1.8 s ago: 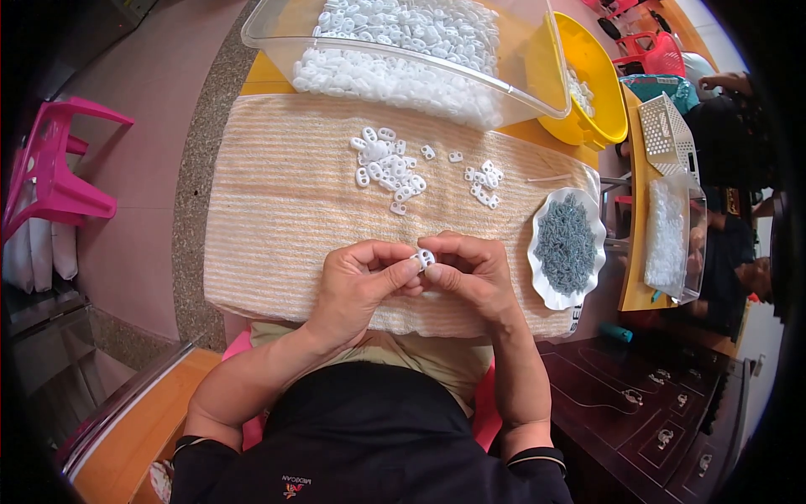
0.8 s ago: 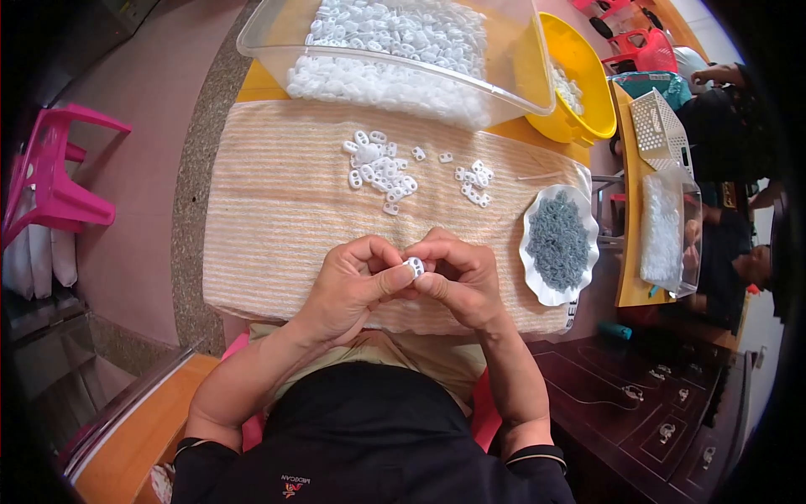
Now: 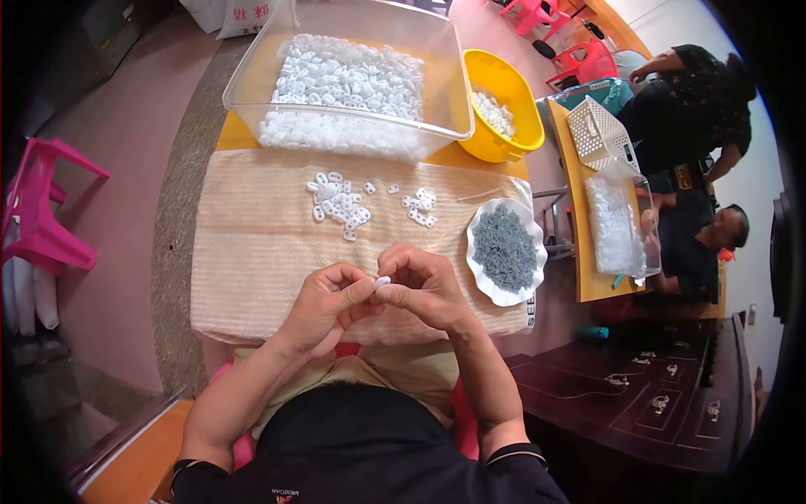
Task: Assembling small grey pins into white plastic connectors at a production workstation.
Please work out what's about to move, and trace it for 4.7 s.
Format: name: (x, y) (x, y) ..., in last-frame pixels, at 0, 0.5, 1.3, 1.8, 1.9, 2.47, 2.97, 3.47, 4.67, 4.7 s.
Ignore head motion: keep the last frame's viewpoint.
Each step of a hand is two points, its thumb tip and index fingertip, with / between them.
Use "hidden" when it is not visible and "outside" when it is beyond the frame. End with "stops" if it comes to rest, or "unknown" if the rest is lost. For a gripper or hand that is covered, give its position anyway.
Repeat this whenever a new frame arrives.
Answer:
small white plastic insert: (350, 236) (350, 236) (350, 236) (350, 236) (350, 236) hidden hidden hidden (380, 270) (380, 271)
left hand: (367, 282)/(368, 284) (366, 277)/(369, 281) (355, 270)/(356, 264) (348, 255)/(343, 238) (349, 251)/(347, 234) (353, 242)/(349, 234) (356, 239)/(351, 238) (375, 263)/(377, 262) (371, 276)/(378, 272) (371, 276)/(377, 272)
right hand: (384, 290)/(382, 273) (520, 127)/(526, 121) (389, 266)/(388, 259) (395, 260)/(399, 255) (397, 258)/(399, 252) (400, 260)/(395, 250) (400, 249)/(397, 244) (385, 270)/(382, 262) (391, 266)/(385, 266) (390, 266)/(385, 266)

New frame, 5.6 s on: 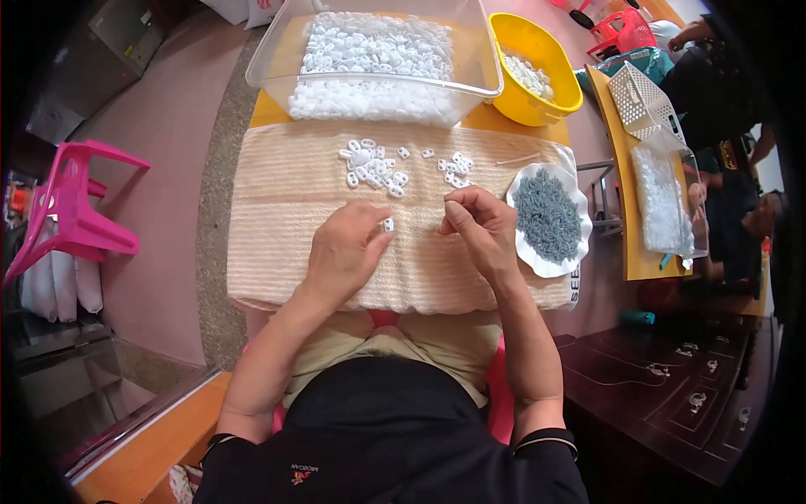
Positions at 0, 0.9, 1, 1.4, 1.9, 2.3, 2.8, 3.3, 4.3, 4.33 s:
small white plastic insert: (388, 224) (395, 224) (400, 226) (409, 234) (404, 237) (400, 232) stops
left hand: (386, 233)/(385, 219) (387, 218)/(392, 213) (391, 222)/(397, 215) (401, 240)/(406, 229) (399, 242)/(401, 231) stops
right hand: (450, 207)/(446, 205) (422, 222)/(419, 219) (413, 227)/(412, 223) (418, 225)/(419, 220) (423, 223)/(420, 221) (419, 230)/(415, 230) (415, 234)/(413, 233) (416, 235)/(413, 236) (419, 229)/(413, 231) (420, 228)/(414, 228)

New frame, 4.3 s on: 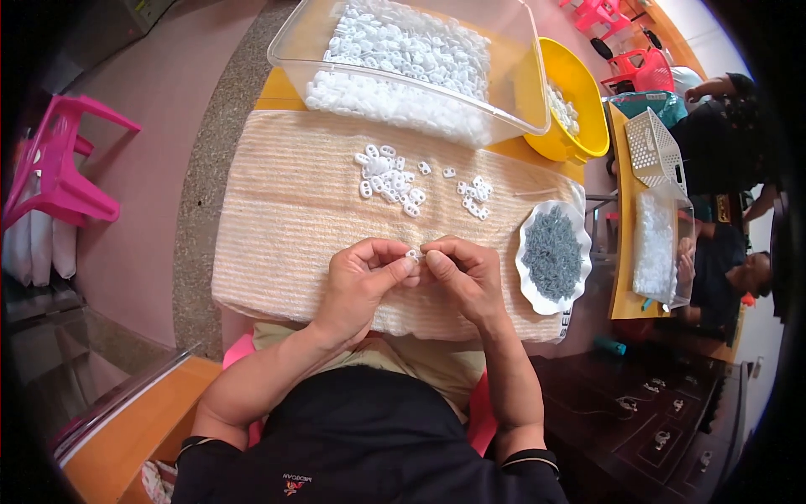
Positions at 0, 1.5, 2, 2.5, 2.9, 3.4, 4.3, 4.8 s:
small white plastic insert: (413, 255) (406, 250) (407, 252) (409, 255) (410, 258) (414, 261) (418, 264) (421, 269)
white oval plastic connector shell: hidden (430, 249) (427, 254) (429, 255) (427, 257) (424, 260) (426, 264) (427, 270)
left hand: (407, 261)/(407, 250) (401, 255)/(400, 246) (402, 256)/(401, 248) (403, 260)/(403, 252) (404, 261)/(404, 253) (408, 263)/(407, 255) (411, 269)/(411, 262) (413, 273)/(415, 265)
right hand: (431, 254)/(424, 252) (428, 257)/(427, 239) (425, 263)/(425, 245) (428, 264)/(427, 244) (425, 265)/(425, 244) (423, 270)/(422, 247) (423, 276)/(421, 255) (423, 282)/(422, 258)

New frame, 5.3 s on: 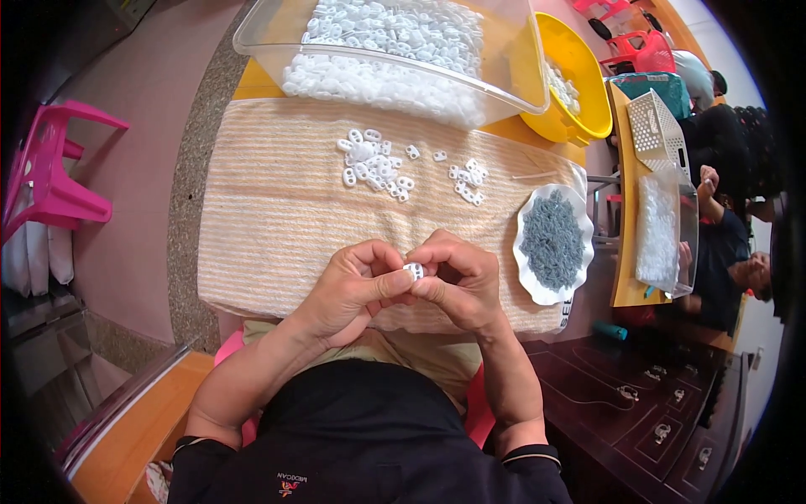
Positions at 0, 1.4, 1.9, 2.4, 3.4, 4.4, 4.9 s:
small white plastic insert: hidden hidden hidden hidden (414, 257) (410, 267) (410, 276)
left hand: (404, 275)/(397, 270) (400, 261)/(402, 259) (402, 260)/(403, 259) (403, 260)/(402, 259) (403, 259)/(407, 259) (394, 259)/(398, 251) (401, 266)/(402, 258)
right hand: (409, 287)/(410, 262) (578, 131)/(579, 124) (474, 195)/(477, 181) (463, 191)/(469, 191) (422, 261)/(416, 256) (411, 278)/(413, 262) (543, 280)/(551, 270)

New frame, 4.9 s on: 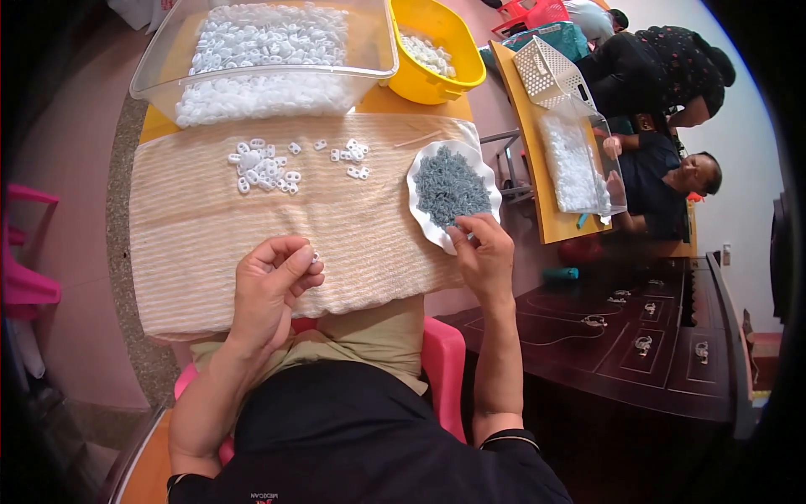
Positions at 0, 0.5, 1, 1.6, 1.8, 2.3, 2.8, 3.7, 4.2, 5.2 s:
small white plastic insert: (315, 257) hidden hidden (323, 256) (324, 256) (334, 255) (330, 254) stops
right hand: (453, 231)/(458, 220) (453, 224)/(455, 222) (459, 221)/(460, 219) (461, 212)/(462, 215) (461, 208)/(461, 214) (349, 247)/(348, 255) (335, 261)/(332, 259) (337, 253)/(333, 251) (336, 253)/(334, 252) (333, 256)/(332, 261)

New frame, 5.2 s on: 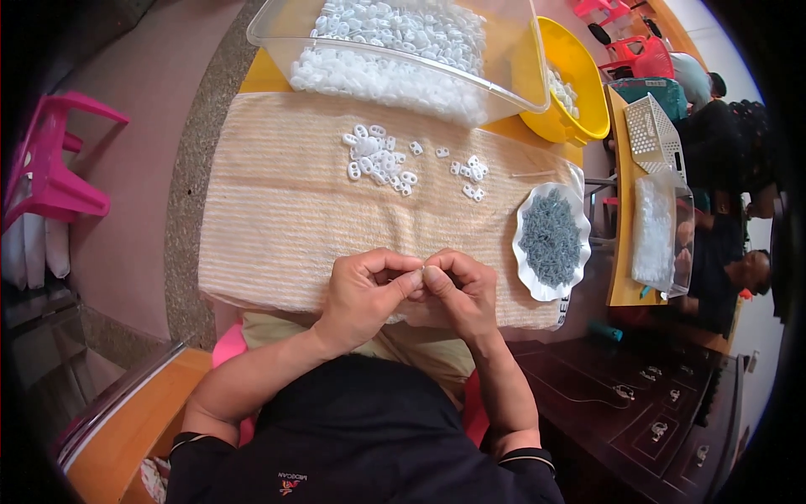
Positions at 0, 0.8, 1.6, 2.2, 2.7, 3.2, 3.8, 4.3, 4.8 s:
small white plastic insert: (421, 271) (413, 249) (386, 224) (391, 231) (393, 233) (394, 233) (397, 237) stops
white oval plastic connector shell: hidden hidden (401, 177) (426, 207) (438, 210) (434, 214) (425, 226) (420, 232) (417, 237)
small grey pin: hidden hidden (393, 219) (397, 228) hidden hidden (404, 234) (406, 238) hidden
left hand: (417, 277)/(422, 266) (405, 253)/(410, 242) (379, 230)/(380, 216) (384, 236)/(387, 221) (385, 238)/(389, 225) (386, 239)/(389, 226) (390, 239)/(395, 229) stops
right hand: (428, 270)/(423, 272) (443, 233)/(438, 231) (405, 174)/(412, 170) (425, 219)/(427, 192) (434, 221)/(430, 201) (434, 225)/(430, 201) (424, 238)/(422, 212) (420, 245)/(417, 218) (416, 251)/(413, 221)

